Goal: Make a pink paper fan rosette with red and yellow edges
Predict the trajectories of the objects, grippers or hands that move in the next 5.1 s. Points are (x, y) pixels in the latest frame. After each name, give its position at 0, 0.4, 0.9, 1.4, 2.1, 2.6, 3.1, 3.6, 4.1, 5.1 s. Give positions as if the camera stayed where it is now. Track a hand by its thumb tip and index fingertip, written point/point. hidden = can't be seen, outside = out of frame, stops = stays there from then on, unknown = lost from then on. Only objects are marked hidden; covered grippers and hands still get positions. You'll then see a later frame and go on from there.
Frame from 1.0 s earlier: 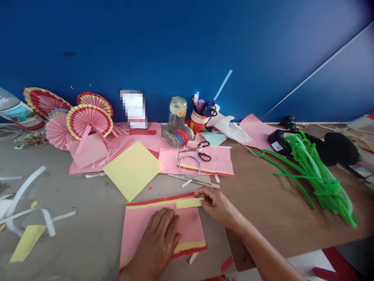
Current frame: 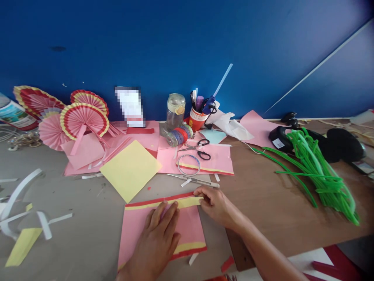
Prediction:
right hand: (204, 201)/(196, 198) (204, 200)/(195, 197) (206, 200)/(197, 199) (208, 199)/(204, 204) (207, 202)/(196, 207) (206, 201)/(197, 207) (205, 201)/(195, 207) (202, 204)/(196, 209) (204, 202)/(194, 208) (203, 200)/(196, 190)

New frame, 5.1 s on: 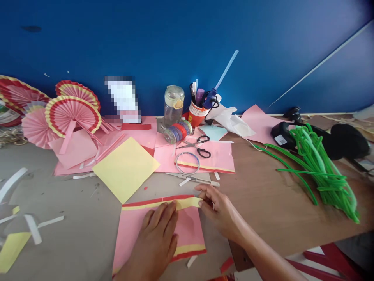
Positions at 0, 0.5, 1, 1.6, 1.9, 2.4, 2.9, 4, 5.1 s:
pink paper sheet with red and yellow edges: (157, 229) (152, 225) (150, 225) (151, 224) (151, 224) (150, 224) (150, 228) (144, 217) (146, 227)
left hand: (172, 229)/(179, 212) (197, 247)/(203, 233) (205, 246)/(205, 221) (206, 245)/(206, 221) (204, 245)/(205, 219) (206, 246)/(205, 220) (203, 243)/(207, 223) (179, 223)/(179, 204) (177, 203)/(180, 197)
right hand: (202, 201)/(195, 190) (200, 200)/(192, 189) (197, 200)/(189, 190) (200, 214)/(185, 212) (201, 203)/(187, 203) (202, 203)/(187, 204) (199, 202)/(187, 203) (206, 203)/(193, 199) (200, 202)/(195, 192)

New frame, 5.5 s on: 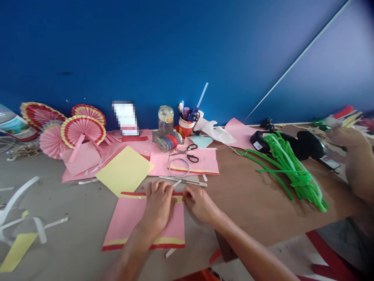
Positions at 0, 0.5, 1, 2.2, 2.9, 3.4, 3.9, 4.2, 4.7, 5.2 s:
pink paper sheet with red and yellow edges: (141, 221) (153, 230) (156, 237) (149, 233) stops
short yellow paper strip: (178, 199) (178, 202) (176, 205) (171, 196) (170, 195) (168, 192) (166, 192) (166, 192) (164, 193) (160, 195)
black-handled scissors: (187, 152) (187, 152) (187, 152) (187, 152) (205, 157) (199, 201) (181, 209) (180, 209) (179, 208) (194, 186)
left hand: (170, 197)/(174, 193) (166, 195)/(171, 198) (168, 200)/(176, 195) (163, 194)/(165, 200) (160, 192)/(166, 198) (161, 190)/(160, 198) (160, 188)/(161, 196) stops
right hand: (188, 199)/(185, 201) (190, 197)/(188, 200) (183, 198)/(179, 186) (194, 170)/(187, 169) (211, 160)/(204, 155) (204, 212)/(194, 191) (185, 219)/(176, 201) (183, 218)/(174, 201) (180, 221)/(171, 204) (190, 194)/(191, 178)

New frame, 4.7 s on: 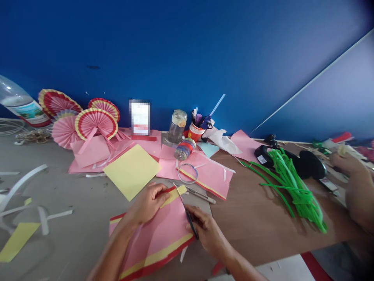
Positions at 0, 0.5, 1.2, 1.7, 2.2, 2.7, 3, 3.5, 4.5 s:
pink paper sheet with red and yellow edges: (157, 233) (156, 233) (164, 235) (173, 224) (177, 210) (175, 205) (175, 205) (177, 200) (178, 188)
short yellow paper strip: (174, 195) (170, 197) (173, 197) (157, 186) (157, 184) (157, 182) (157, 182) (159, 182) (162, 185)
black-handled scissors: (186, 212) (202, 192) (202, 179) (199, 183) (197, 182) (204, 186) (195, 204) (178, 209) (171, 205)
left hand: (171, 191)/(167, 200) (168, 191)/(168, 199) (168, 194)/(169, 200) (157, 186)/(154, 192) (159, 185)/(159, 187) (158, 183)/(158, 184) (160, 183)/(160, 184) (164, 189)/(163, 186) (166, 189)/(166, 190)
right hand: (187, 226)/(179, 207) (198, 200)/(199, 183) (177, 195)/(178, 200) (203, 178)/(199, 174) (201, 189)/(201, 179) (207, 189)/(202, 181) (201, 216)/(187, 200) (182, 226)/(177, 206) (177, 217)/(174, 197)

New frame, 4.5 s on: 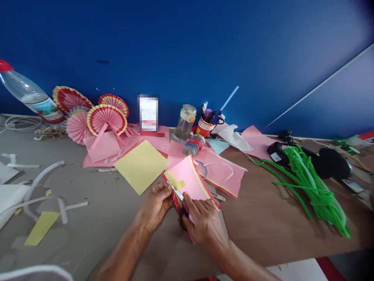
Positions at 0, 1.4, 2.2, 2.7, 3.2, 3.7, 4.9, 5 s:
pink paper sheet with red and yellow edges: (188, 184) (186, 179) (185, 180) (187, 181) (187, 197) (170, 222) (172, 185) (171, 178)
black-handled scissors: (181, 201) (180, 195) (178, 194) (178, 194) (200, 180) (208, 174) (216, 175) (216, 175)
left hand: (176, 185)/(176, 186) (179, 186)/(179, 185) (173, 181)/(174, 182) (174, 181)/(175, 183) (167, 178)/(172, 175) (167, 180)/(170, 177) (136, 186)/(144, 184) (130, 197)/(143, 191)
right hand: (187, 213)/(183, 193) (185, 204)/(181, 188) (183, 206)/(178, 189) (184, 205)/(179, 193) (199, 187)/(195, 180) (214, 180)/(214, 173) (210, 178)/(200, 179) (216, 187)/(206, 188)

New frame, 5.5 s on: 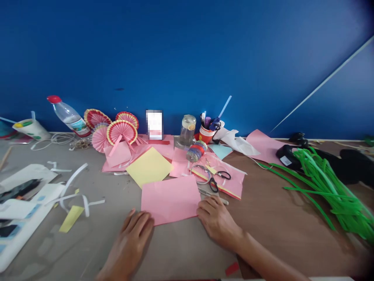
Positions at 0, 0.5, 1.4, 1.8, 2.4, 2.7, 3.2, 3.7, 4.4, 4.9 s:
pink paper sheet with red and yellow edges: (171, 200) (167, 206) (169, 213) (170, 212) (171, 207) (173, 201) (174, 200) stops
left hand: (141, 228)/(154, 221) (163, 234)/(176, 231) (150, 233)/(155, 225) (153, 230)/(158, 224) (149, 228)/(162, 213) (153, 238)/(163, 236) (157, 233)/(162, 233) (160, 230)/(160, 236) (156, 229)/(157, 234) (151, 232)/(163, 232)
right hand: (202, 214)/(201, 219) (189, 234)/(182, 226) (199, 226)/(200, 234) (222, 189)/(212, 175) (191, 224)/(185, 227) (190, 224)/(184, 221) (189, 229)/(188, 235) (194, 227)/(194, 236) (197, 225)/(193, 229) (194, 231)/(192, 234)

